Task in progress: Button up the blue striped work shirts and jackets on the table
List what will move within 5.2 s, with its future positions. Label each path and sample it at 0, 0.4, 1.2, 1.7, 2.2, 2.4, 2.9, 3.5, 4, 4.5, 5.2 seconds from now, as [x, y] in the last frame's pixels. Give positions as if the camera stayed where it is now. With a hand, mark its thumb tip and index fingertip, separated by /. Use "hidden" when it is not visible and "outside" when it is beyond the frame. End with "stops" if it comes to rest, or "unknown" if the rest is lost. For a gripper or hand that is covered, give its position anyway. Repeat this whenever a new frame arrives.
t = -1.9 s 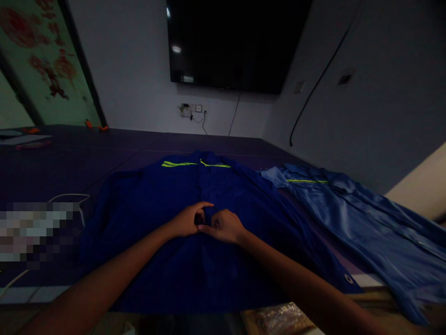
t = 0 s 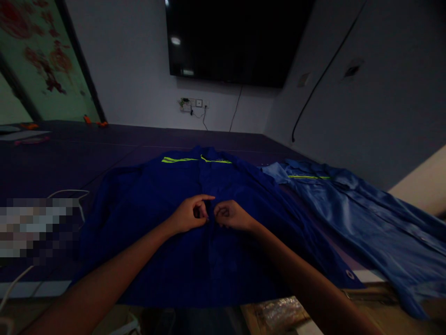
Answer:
left hand: [209, 222]/[215, 199] [207, 221]/[214, 201] [206, 220]/[215, 202] [213, 216]/[213, 210] [207, 219]/[215, 205] [206, 218]/[215, 205] [206, 219]/[216, 206] stops

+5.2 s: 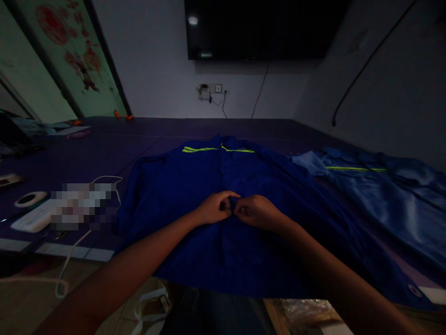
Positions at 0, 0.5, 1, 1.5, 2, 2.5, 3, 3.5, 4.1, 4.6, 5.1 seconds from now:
left hand: [229, 214]/[240, 200] [230, 214]/[240, 200] [231, 218]/[240, 200] [230, 219]/[241, 200] [231, 211]/[238, 196] [216, 250]/[219, 254] [239, 262]/[242, 262] [235, 254]/[240, 257] [233, 254]/[240, 255] [233, 259]/[244, 256] [230, 254]/[235, 242]
right hand: [240, 215]/[236, 215] [241, 213]/[237, 213] [237, 212]/[237, 215] [236, 212]/[238, 216] [239, 206]/[239, 208] [235, 266]/[231, 256] [260, 248]/[259, 249] [251, 256]/[251, 259] [250, 256]/[246, 265] [243, 261]/[243, 263] [240, 260]/[240, 269]

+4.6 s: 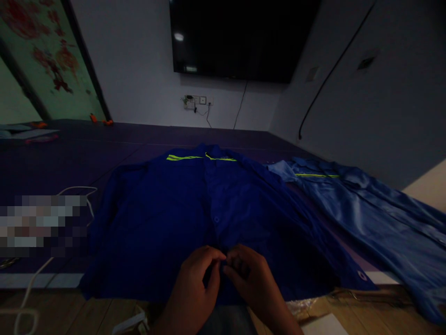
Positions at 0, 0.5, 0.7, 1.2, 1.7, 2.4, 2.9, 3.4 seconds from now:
left hand: [216, 266]/[226, 262] [213, 262]/[218, 249] [212, 259]/[218, 248] [215, 266]/[220, 247] [211, 269]/[220, 248] [160, 281]/[163, 244] unknown
right hand: [226, 268]/[226, 270] [223, 267]/[223, 275] [221, 267]/[222, 275] [224, 265]/[223, 272] [224, 263]/[223, 276] [296, 250]/[299, 234] [323, 255]/[321, 249] [293, 198]/[284, 187]

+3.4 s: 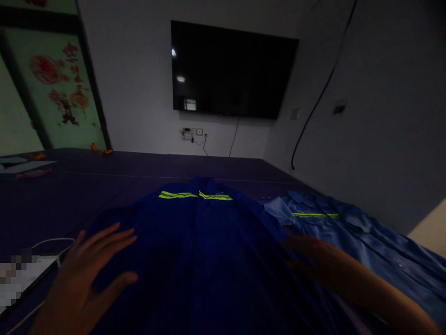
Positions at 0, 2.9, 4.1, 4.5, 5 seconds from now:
dark blue work jacket with neon stripes: [199, 265] [173, 181] [129, 199] stops
right hand: [290, 264]/[280, 246] [191, 145]/[198, 149] [34, 187]/[54, 174] outside outside

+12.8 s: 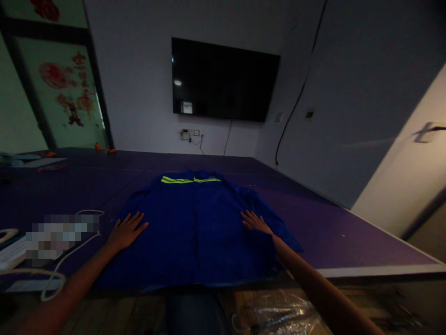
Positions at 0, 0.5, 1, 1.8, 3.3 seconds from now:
left hand: [145, 227]/[143, 217] [191, 204]/[184, 197] [155, 200]/[148, 196] [197, 194]/[193, 192] [196, 183]/[198, 181]
right hand: [243, 224]/[241, 215] [208, 208]/[214, 205] [247, 205]/[249, 203] [202, 193]/[203, 190] [199, 185]/[197, 185]

